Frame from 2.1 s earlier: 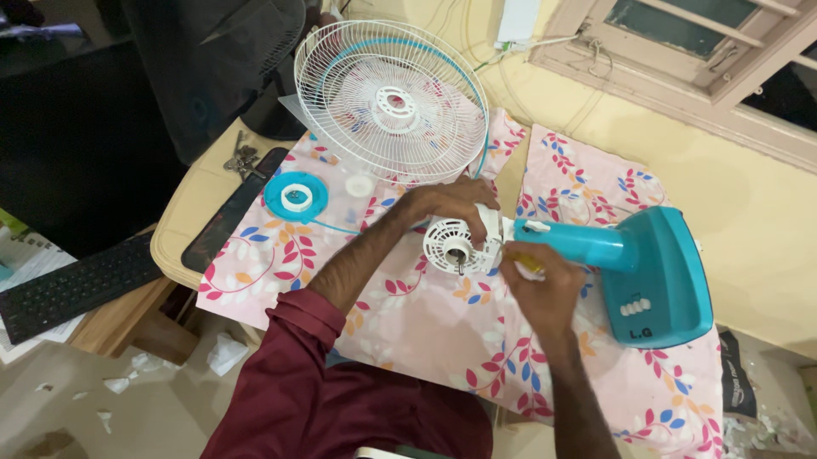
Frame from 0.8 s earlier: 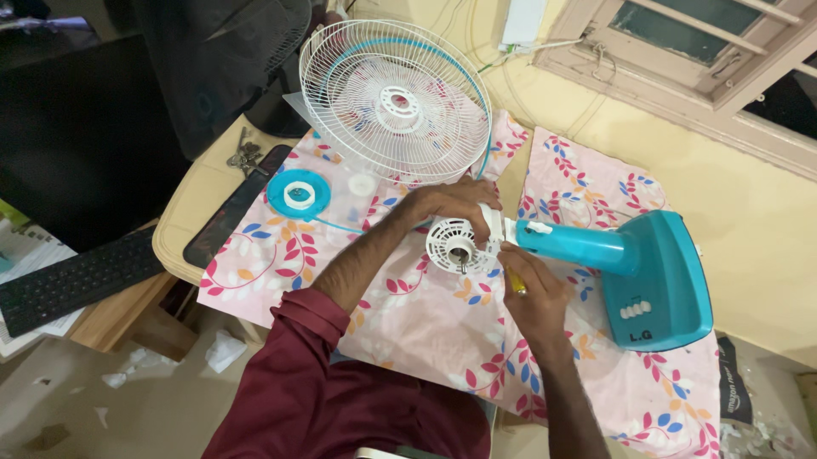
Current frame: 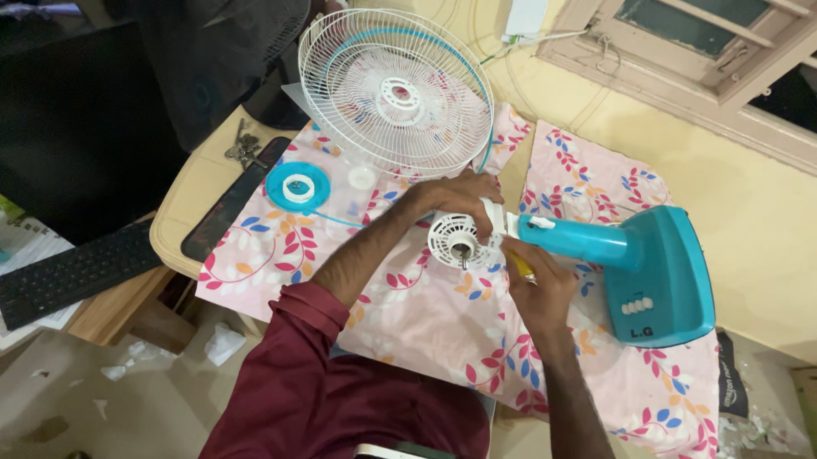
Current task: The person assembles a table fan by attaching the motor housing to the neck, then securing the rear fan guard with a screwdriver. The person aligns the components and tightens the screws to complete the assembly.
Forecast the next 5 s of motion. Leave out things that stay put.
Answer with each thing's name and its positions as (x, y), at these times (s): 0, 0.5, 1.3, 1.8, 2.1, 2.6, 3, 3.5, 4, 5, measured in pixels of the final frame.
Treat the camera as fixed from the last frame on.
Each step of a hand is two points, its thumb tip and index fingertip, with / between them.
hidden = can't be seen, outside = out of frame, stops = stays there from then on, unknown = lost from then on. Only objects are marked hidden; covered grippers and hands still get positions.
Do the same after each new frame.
teal table fan body with white motor housing: (592, 245) (595, 244) (610, 248) (593, 245) (594, 245) (594, 244) (594, 245) (596, 246) (602, 248) (607, 248)
yellow-handled screwdriver: (521, 265) (536, 233) (553, 206) (541, 259) (535, 268) (528, 277) (505, 289) (544, 244) (537, 208) (542, 208)
left hand: (479, 244)/(492, 220) (478, 243)/(493, 215) (473, 239)/(495, 203) (462, 236)/(479, 239) (474, 239)/(488, 219) (467, 239)/(487, 230) (468, 237)/(487, 225) (478, 243)/(496, 207) stops
right hand: (507, 250)/(510, 239) (514, 236)/(518, 233) (528, 220)/(534, 208) (517, 250)/(522, 239) (517, 252)/(520, 243) (511, 257)/(515, 250) (501, 266)/(502, 255) (514, 239)/(517, 234) (513, 225)/(514, 217) (520, 223)/(520, 215)

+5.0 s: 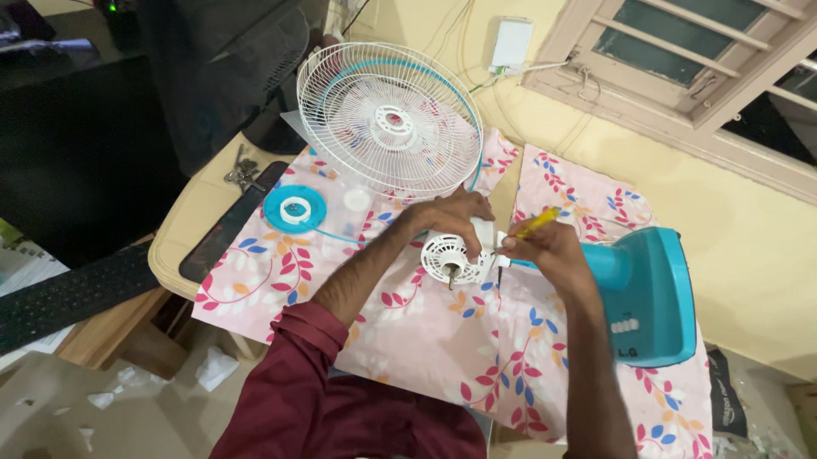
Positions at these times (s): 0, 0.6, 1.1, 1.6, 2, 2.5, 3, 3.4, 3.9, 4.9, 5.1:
teal table fan body with white motor housing: (595, 264) (580, 256) (582, 252) (580, 248) (579, 247) (584, 236) (585, 234) (582, 234) (586, 234) (591, 228) (591, 225)
yellow-handled screwdriver: (531, 226) (525, 300) (511, 288) (511, 287) (511, 289) (529, 274) (534, 266) (529, 279) (523, 278) (510, 276) (510, 276)
left hand: (468, 259)/(489, 222) (463, 251)/(481, 240) (472, 244)/(484, 244) (475, 249)/(494, 226) (453, 262)/(470, 198) (486, 256)/(472, 197) (479, 258)/(474, 205) (484, 250)/(480, 198) (468, 270)/(468, 210) (464, 234)/(457, 205) (465, 231)/(457, 205)
right hand: (511, 241)/(511, 233) (505, 286)/(499, 281) (492, 278)/(490, 271) (494, 270)/(487, 273) (493, 268)/(487, 271) (514, 252)/(503, 257) (518, 249)/(513, 246) (513, 275)/(530, 260) (490, 264)/(516, 232) (547, 236)/(531, 225) (552, 224)/(539, 215)

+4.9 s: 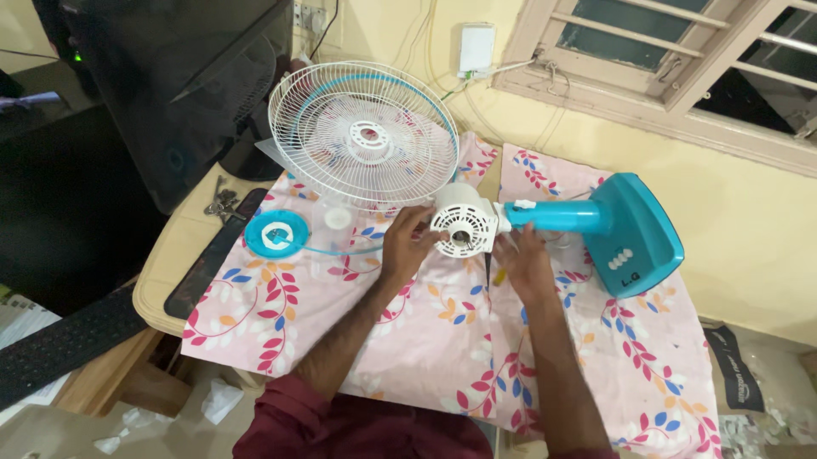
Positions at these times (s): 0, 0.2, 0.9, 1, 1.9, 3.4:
teal table fan body with white motor housing: (569, 217) (571, 213) (562, 217) (563, 220) (556, 239) (555, 237)
left hand: (445, 237)/(435, 209) (445, 234)/(435, 209) (437, 245)/(427, 219) (435, 261)/(429, 229) (417, 260)/(428, 210) (424, 267)/(420, 219)
right hand: (530, 229)/(513, 220) (533, 216)/(520, 209) (488, 240)/(497, 216) (491, 235)/(493, 220) (503, 243)/(496, 239) (450, 285)/(452, 236)

